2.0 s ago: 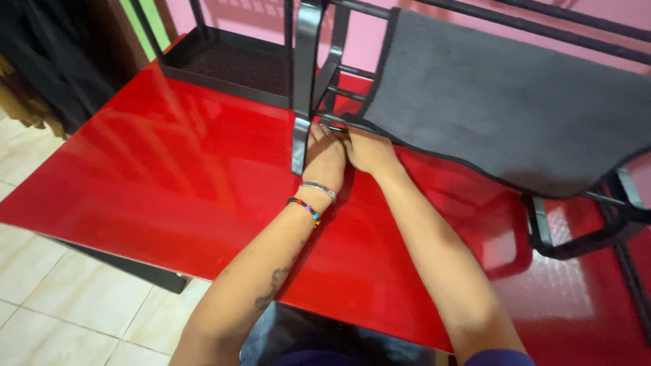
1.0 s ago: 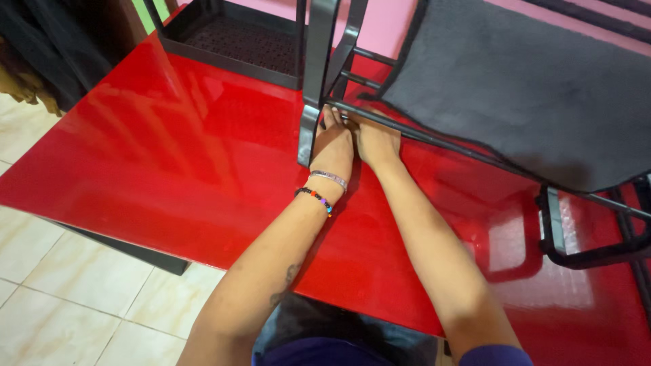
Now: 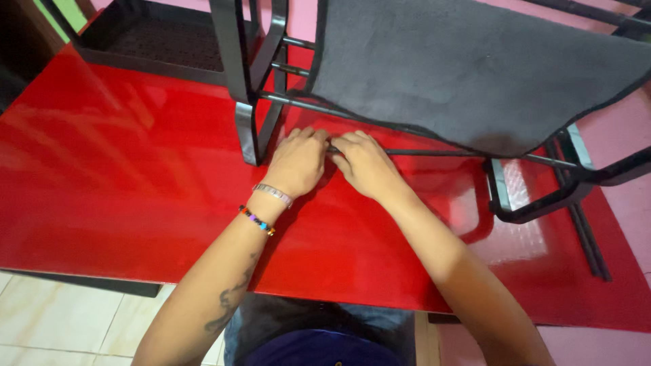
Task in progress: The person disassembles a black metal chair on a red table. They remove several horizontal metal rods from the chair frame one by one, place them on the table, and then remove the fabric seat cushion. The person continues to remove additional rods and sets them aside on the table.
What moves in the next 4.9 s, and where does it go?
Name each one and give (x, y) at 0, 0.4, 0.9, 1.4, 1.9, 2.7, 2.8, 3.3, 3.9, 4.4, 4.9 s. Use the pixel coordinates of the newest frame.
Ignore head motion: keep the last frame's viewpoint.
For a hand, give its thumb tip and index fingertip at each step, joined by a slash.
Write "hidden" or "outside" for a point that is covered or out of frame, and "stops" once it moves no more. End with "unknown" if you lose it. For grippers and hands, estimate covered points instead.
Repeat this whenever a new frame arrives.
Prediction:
black metal rod: (407, 153) (391, 188) (417, 250) (413, 233) (407, 199) (411, 224) (415, 234) (465, 226) (511, 214) (512, 203) (534, 202)
black chair frame: (427, 71) (427, 71) (427, 71) (427, 71) (429, 80) (409, 72) (408, 72) (422, 60) stops
left hand: (322, 148)/(324, 140) (311, 165)/(313, 169) (353, 175)/(356, 163) (381, 274)/(371, 263) (363, 229)/(371, 219) (349, 255)/(362, 236) (340, 260)/(360, 244) (427, 257)/(434, 236) (502, 237)/(494, 227) (505, 233)/(502, 217) (510, 245)/(534, 226)
right hand: (335, 159)/(334, 146) (438, 201)/(436, 191) (451, 236)/(435, 216) (445, 211)/(441, 192) (539, 206)/(568, 188) (517, 164)/(517, 158) (514, 164)/(513, 165) (514, 210)/(536, 208) (504, 269)/(514, 250) (508, 257)/(512, 253) (538, 247)/(543, 243)

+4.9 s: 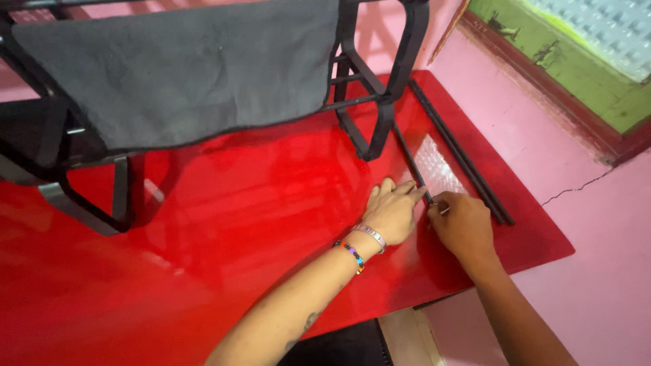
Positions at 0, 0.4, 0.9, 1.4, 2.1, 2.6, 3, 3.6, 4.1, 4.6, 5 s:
black metal rod: (412, 165) (420, 159) (429, 149) (438, 151) (444, 148) (432, 161) (432, 161) (432, 161) (432, 161) (432, 161) hidden
gray and yellow cloth: (193, 73) (193, 73) (193, 73) (193, 73) (193, 73) (193, 73) (193, 73) (193, 73) (173, 86) (209, 270) (188, 257)
left hand: (407, 215)/(421, 187) (411, 208)/(428, 184) (424, 207)/(447, 179) (424, 216)/(449, 188) (397, 211)/(406, 184) (354, 216)/(361, 181) (248, 218)/(237, 184) (99, 166)/(19, 133) (83, 174)/(77, 164) (112, 298)/(86, 237) (174, 327)/(160, 292)
right hand: (429, 207)/(434, 200) (443, 201)/(451, 196) (457, 210)/(463, 197) (463, 205)/(470, 196) (454, 184)/(458, 183) (405, 174)/(415, 154) (355, 146)/(360, 143) (295, 146)/(333, 107) (234, 150)/(241, 148) (210, 241)/(201, 214) (187, 283)/(161, 249)

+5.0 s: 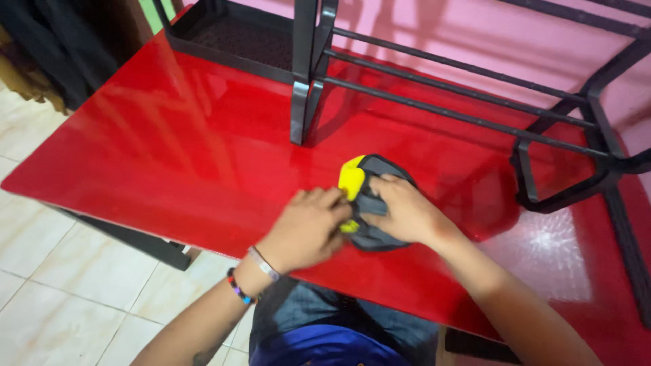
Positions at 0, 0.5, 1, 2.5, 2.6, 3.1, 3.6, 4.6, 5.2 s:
black metal rod: (458, 116) (458, 116) (458, 116) (479, 144) (482, 145) (477, 151) (464, 145) (429, 146) (422, 143)
gray and yellow cloth: (374, 201) (273, 179) (253, 173) (225, 175) stops
black chair frame: (468, 61) (468, 61) (468, 61) (484, 72) (488, 72) (490, 65) (503, 58) (511, 60) (489, 61)
left hand: (347, 250)/(348, 217) (215, 168)/(227, 127) (290, 194)/(289, 173) (320, 125)/(323, 80) (321, 127)/(325, 82) (325, 103)/(316, 78) (445, 177)/(446, 145) (584, 196)/(586, 187) (585, 200)/(592, 185)
right hand: (362, 221)/(356, 184) (332, 111)/(340, 93) (340, 101)/(333, 85) (333, 116)/(340, 108) (334, 115)/(342, 106) (378, 156)/(380, 123) outside (625, 207)/(612, 188) (622, 206)/(615, 189)

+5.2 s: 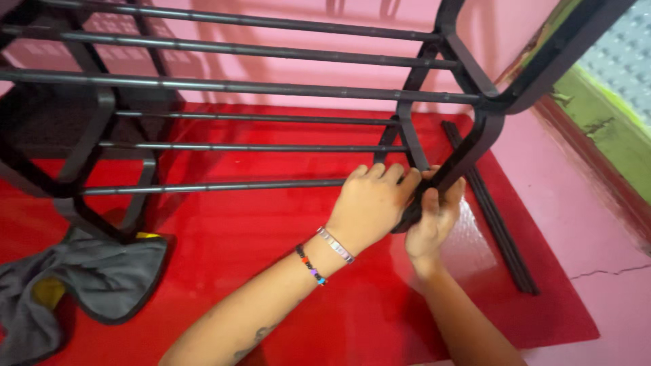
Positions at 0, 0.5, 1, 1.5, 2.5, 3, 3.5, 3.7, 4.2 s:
black metal rod: (254, 185) (257, 182) (269, 187) (270, 184) (264, 198) (251, 214) (220, 257) (258, 271) (424, 262)
black chair frame: (259, 102) (264, 105) (271, 104) (269, 94) (275, 94) (270, 91) (280, 104) stops
left hand: (408, 193)/(409, 177) (411, 188)/(407, 177) (415, 192)/(410, 186) (416, 193)/(408, 185) (334, 196)/(334, 186) (313, 226)/(321, 201) (311, 259)/(311, 237) (340, 277)/(340, 256) (383, 284)/(383, 278)
right hand: (431, 191)/(431, 174) (436, 192)/(428, 173) (440, 196)/(430, 174) (435, 194)/(428, 173) (441, 178)/(431, 163) (425, 173)/(442, 153) (340, 246)/(336, 232) (365, 283)/(357, 266) (477, 251)/(487, 235)

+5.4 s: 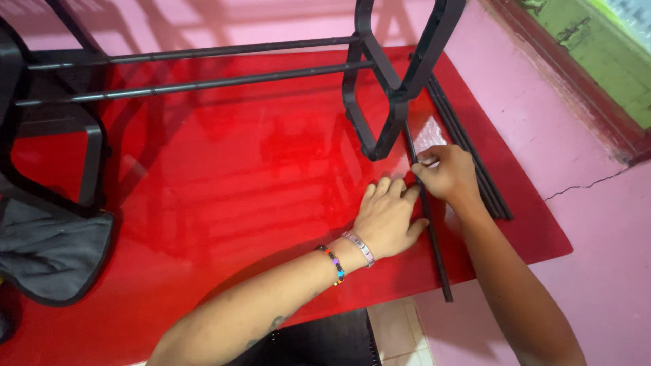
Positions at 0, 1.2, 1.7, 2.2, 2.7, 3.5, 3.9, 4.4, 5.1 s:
black metal rod: (427, 213) (454, 147) (454, 145) (454, 145) (454, 145) hidden hidden hidden hidden
black metal rod: (209, 83) (209, 83) (209, 83) (209, 83) (209, 83) (203, 88) (200, 86) (193, 86) (191, 96)
black chair frame: (214, 49) (214, 49) (214, 49) (214, 49) (214, 49) (207, 42) (204, 39) (197, 41) (189, 42)
left hand: (422, 224)/(415, 189) (449, 192)/(452, 161) (461, 192)/(461, 165) (460, 197)/(459, 165) (438, 222)/(449, 184) (358, 80)/(358, 67) (366, 84)/(364, 74) (370, 79)/(364, 70) (334, 111)/(346, 78)
right hand: (417, 166)/(422, 157) (448, 138)/(456, 137) (472, 145)/(476, 142) (469, 143)/(482, 132) (464, 135)/(482, 122) (401, 75)/(395, 68) (401, 72)/(381, 62) (394, 73)/(374, 67) (424, 66)/(415, 73)

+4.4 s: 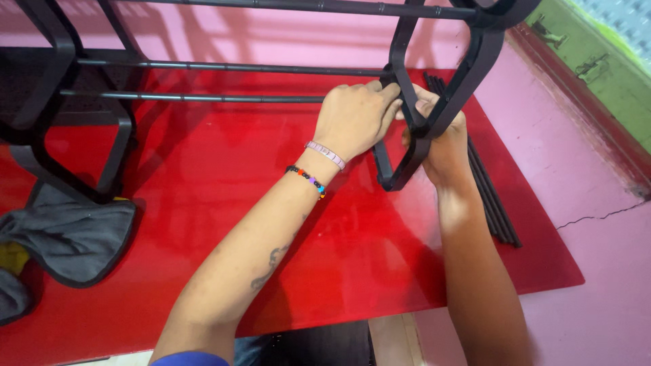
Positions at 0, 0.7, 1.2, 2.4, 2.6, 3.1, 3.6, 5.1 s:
black metal rod: (234, 99) (232, 108) (197, 109) (213, 114) (211, 115) (219, 123) (205, 147) (257, 208)
black chair frame: (239, 59) (234, 60) (234, 60) (222, 44) (222, 47) (217, 50) (223, 62) (223, 62)
left hand: (396, 104)/(391, 95) (361, 130)/(374, 102) (206, 146)/(187, 112) (13, 138)/outside (13, 138)/outside (20, 140)/(5, 114) (27, 172)/outside (197, 162)/(225, 173)
right hand: (420, 101)/(401, 94) (447, 96)/(438, 102) (294, 136)/(306, 136) (55, 111)/(58, 103) (54, 110)/(66, 107) (58, 114)/(78, 110) (69, 124)/(75, 117) (316, 252)/(311, 238)

